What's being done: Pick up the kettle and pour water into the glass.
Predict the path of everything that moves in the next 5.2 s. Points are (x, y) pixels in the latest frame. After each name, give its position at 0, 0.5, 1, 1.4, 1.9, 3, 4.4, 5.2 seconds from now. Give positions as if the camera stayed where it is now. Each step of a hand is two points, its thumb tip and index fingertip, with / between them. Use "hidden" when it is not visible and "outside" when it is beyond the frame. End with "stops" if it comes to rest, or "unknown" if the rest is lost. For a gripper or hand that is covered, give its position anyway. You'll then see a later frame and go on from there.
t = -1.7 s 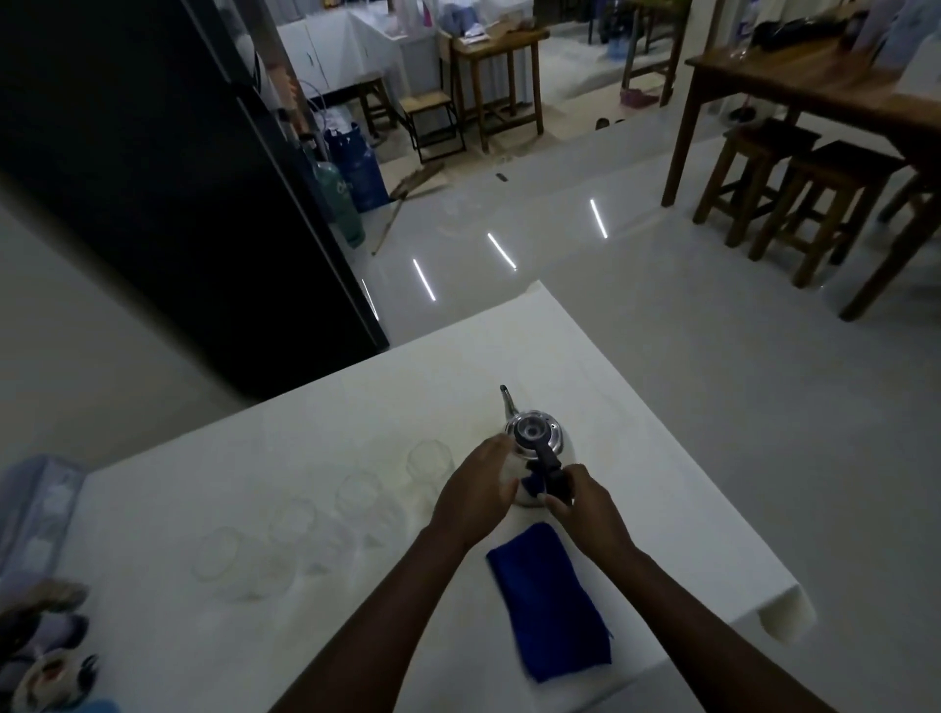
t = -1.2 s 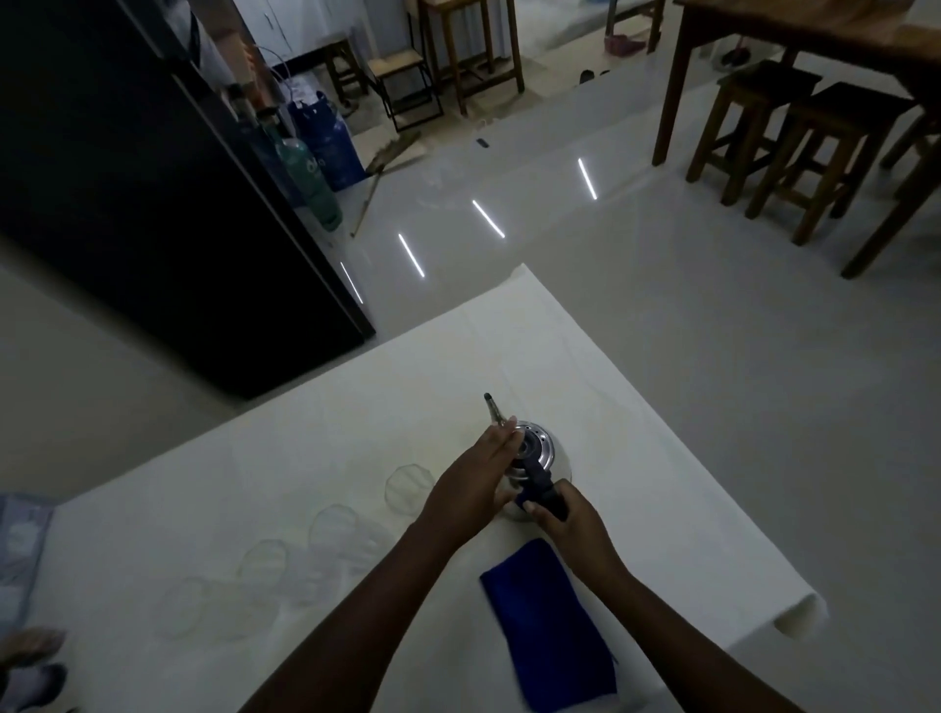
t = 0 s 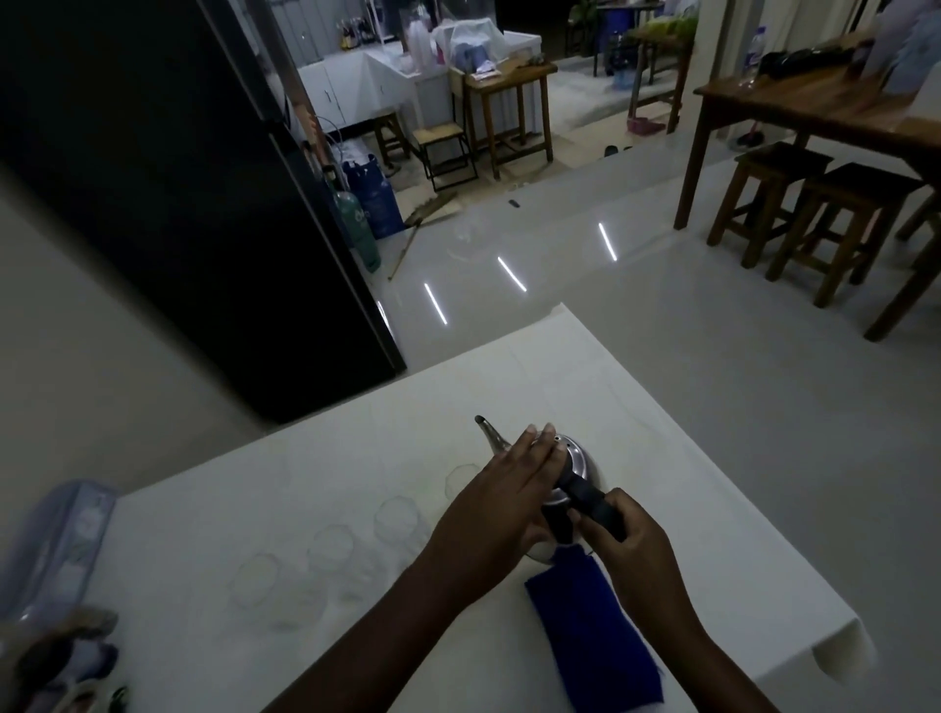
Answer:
steel kettle with black handle: (562, 492) (376, 633) outside outside outside (257, 700) stops
left hand: (555, 525)/(563, 440) (374, 651)/(380, 552) outside/(273, 638) outside/(268, 621) outside/(268, 610) (276, 700)/(261, 597) (270, 697)/(252, 592) (263, 700)/(245, 594)
right hand: (574, 513)/(584, 526) (390, 639)/(401, 653) outside outside (258, 701)/outside (255, 686)/(259, 699) (254, 680)/(251, 681) (253, 678)/(261, 658)

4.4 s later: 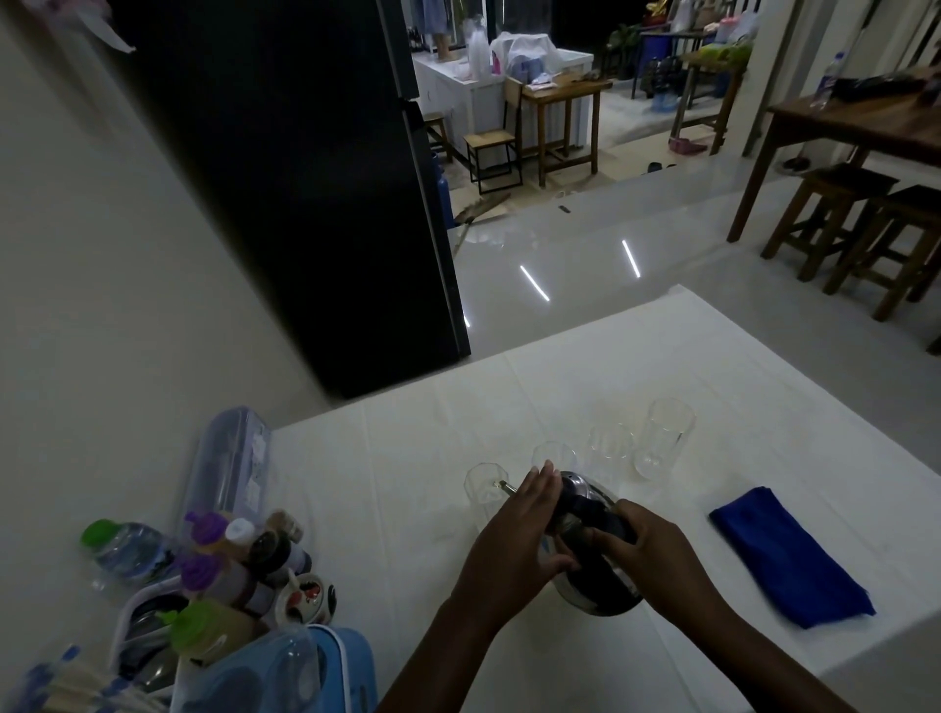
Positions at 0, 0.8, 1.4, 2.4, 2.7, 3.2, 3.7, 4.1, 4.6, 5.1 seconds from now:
steel kettle with black handle: (591, 544) (593, 544) (594, 545) (634, 544) (671, 526) (674, 513) (668, 509) (669, 513) stops
left hand: (581, 557)/(561, 466) (580, 557)/(561, 464) (581, 558)/(559, 463) (629, 552)/(624, 462) (660, 537)/(652, 447) (659, 526)/(642, 439) stops
right hand: (582, 534)/(592, 530) (584, 532)/(588, 516) (583, 531)/(591, 522) (643, 543)/(657, 559) (672, 523)/(685, 531) (665, 501)/(680, 502) (660, 497)/(675, 493) (665, 494)/(666, 483) stops

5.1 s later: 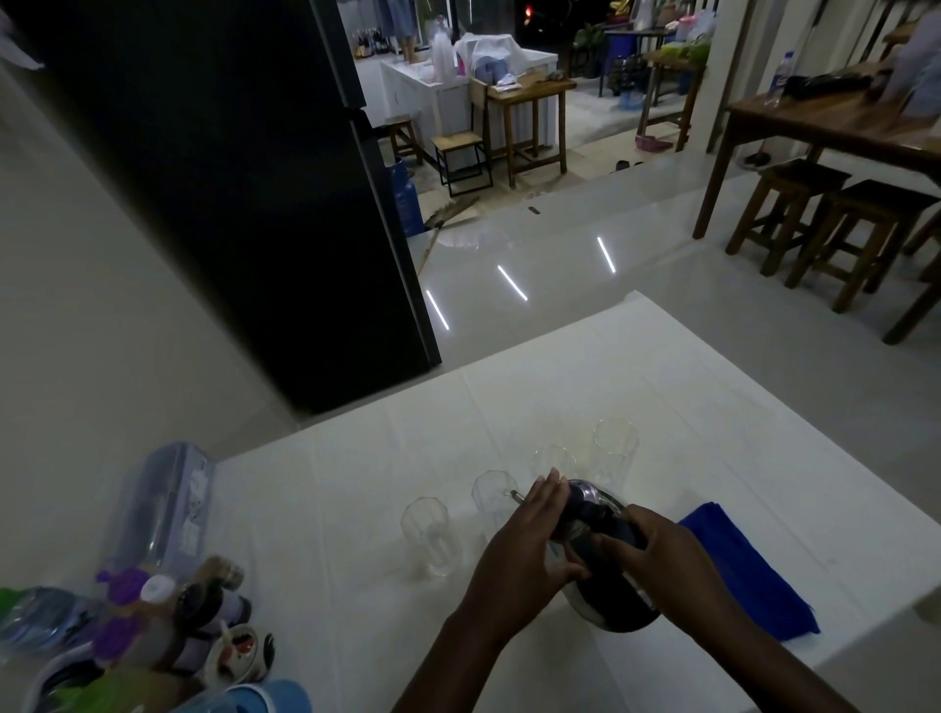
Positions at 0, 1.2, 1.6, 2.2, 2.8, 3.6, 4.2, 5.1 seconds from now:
steel kettle with black handle: (601, 556) (604, 551) (602, 550) (601, 555) (641, 547) (679, 506) stops
left hand: (589, 563)/(568, 472) (591, 558)/(566, 467) (590, 557)/(564, 466) (591, 564)/(572, 473) (631, 560)/(613, 466) (668, 518)/(635, 432) stops
right hand: (596, 532)/(599, 514) (594, 525)/(598, 503) (593, 522)/(597, 498) (593, 538)/(609, 543) (639, 535)/(652, 540) (670, 487)/(690, 487) (663, 489)/(684, 486) (668, 489)/(675, 474)

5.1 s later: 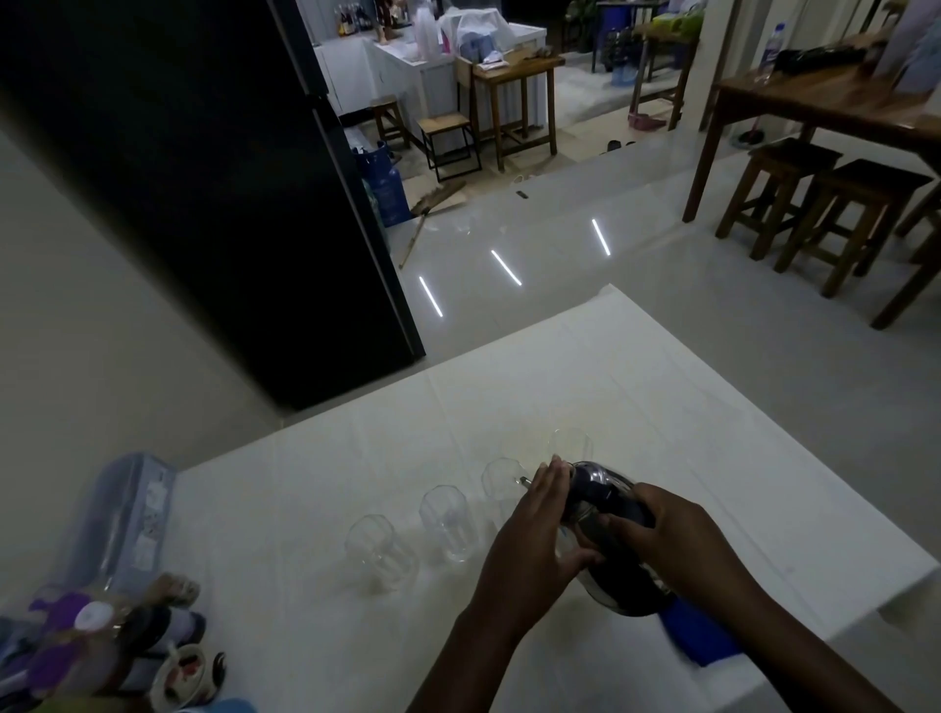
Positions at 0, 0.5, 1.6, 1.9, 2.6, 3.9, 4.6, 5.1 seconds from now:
steel kettle with black handle: (612, 538) (613, 535) (615, 533) (615, 534) (611, 539) (700, 487) (699, 481) (704, 477)
left hand: (602, 547)/(569, 457) (605, 544)/(570, 453) (605, 541)/(567, 451) (604, 540)/(566, 450) (604, 548)/(576, 455) (692, 499)/(661, 414) (691, 492)/(652, 411) (693, 489)/(651, 408)
right hand: (602, 517)/(608, 502) (601, 516)/(611, 510) (598, 510)/(604, 511) (597, 510)/(606, 508) (602, 520)/(615, 519) (694, 474)/(706, 469) (692, 465)/(697, 463) (691, 458)/(695, 450)

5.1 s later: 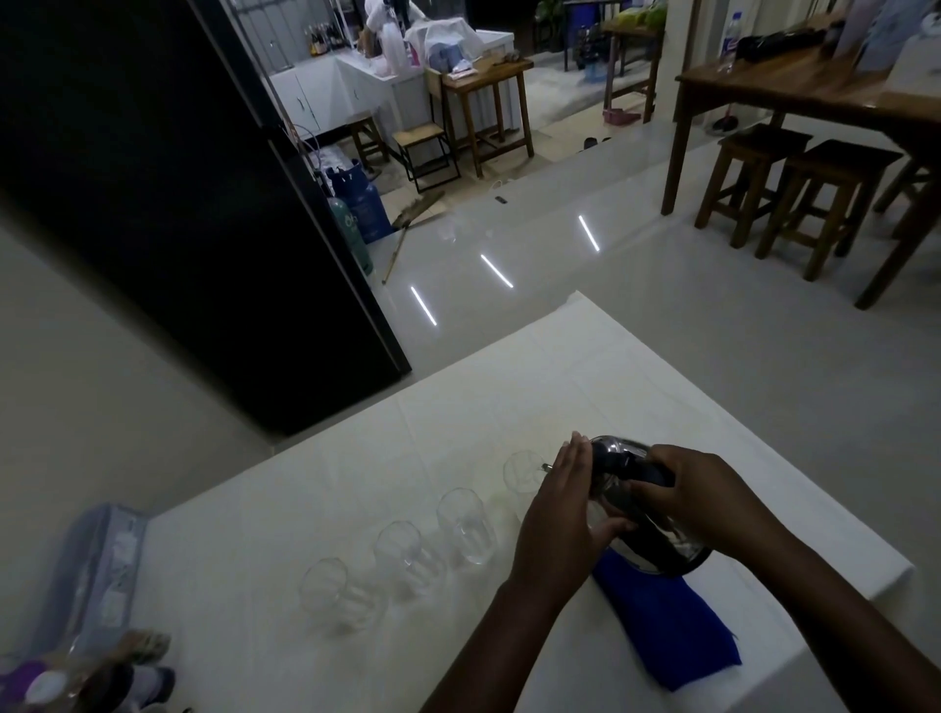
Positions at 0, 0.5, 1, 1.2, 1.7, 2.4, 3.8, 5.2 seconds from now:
steel kettle with black handle: (641, 504) (643, 502) (648, 500) (649, 500) (650, 498) (649, 496) (638, 511) (621, 455)
left hand: (634, 516)/(588, 434) (637, 513)/(586, 430) (644, 510)/(587, 428) (636, 510)/(585, 429) (648, 509)/(586, 428) (643, 509)/(584, 427) (634, 524)/(601, 439) (616, 489)/(630, 429)
right hand: (626, 486)/(629, 477) (629, 479)/(627, 467) (628, 477)/(632, 469) (625, 476)/(631, 467) (628, 475)/(632, 470) (623, 470)/(632, 470) (632, 498)/(635, 483) (638, 471)/(641, 477)

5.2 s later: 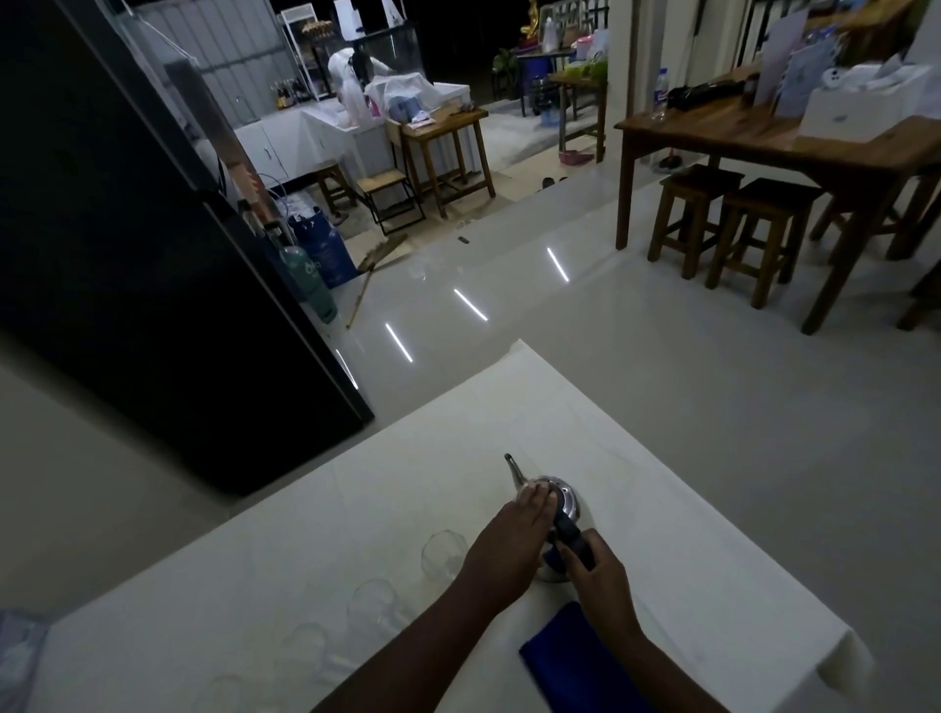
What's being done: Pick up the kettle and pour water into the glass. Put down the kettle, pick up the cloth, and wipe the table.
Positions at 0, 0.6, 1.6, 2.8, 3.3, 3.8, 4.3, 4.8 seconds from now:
blue cloth: (576, 663) (576, 663) (586, 689) outside outside outside outside outside
left hand: (541, 568)/(553, 501) (553, 603)/(546, 550) outside outside outside outside outside outside
right hand: (561, 548)/(563, 555) (594, 595)/(585, 581) (559, 710)/(546, 667) outside/(448, 712) outside outside outside outside

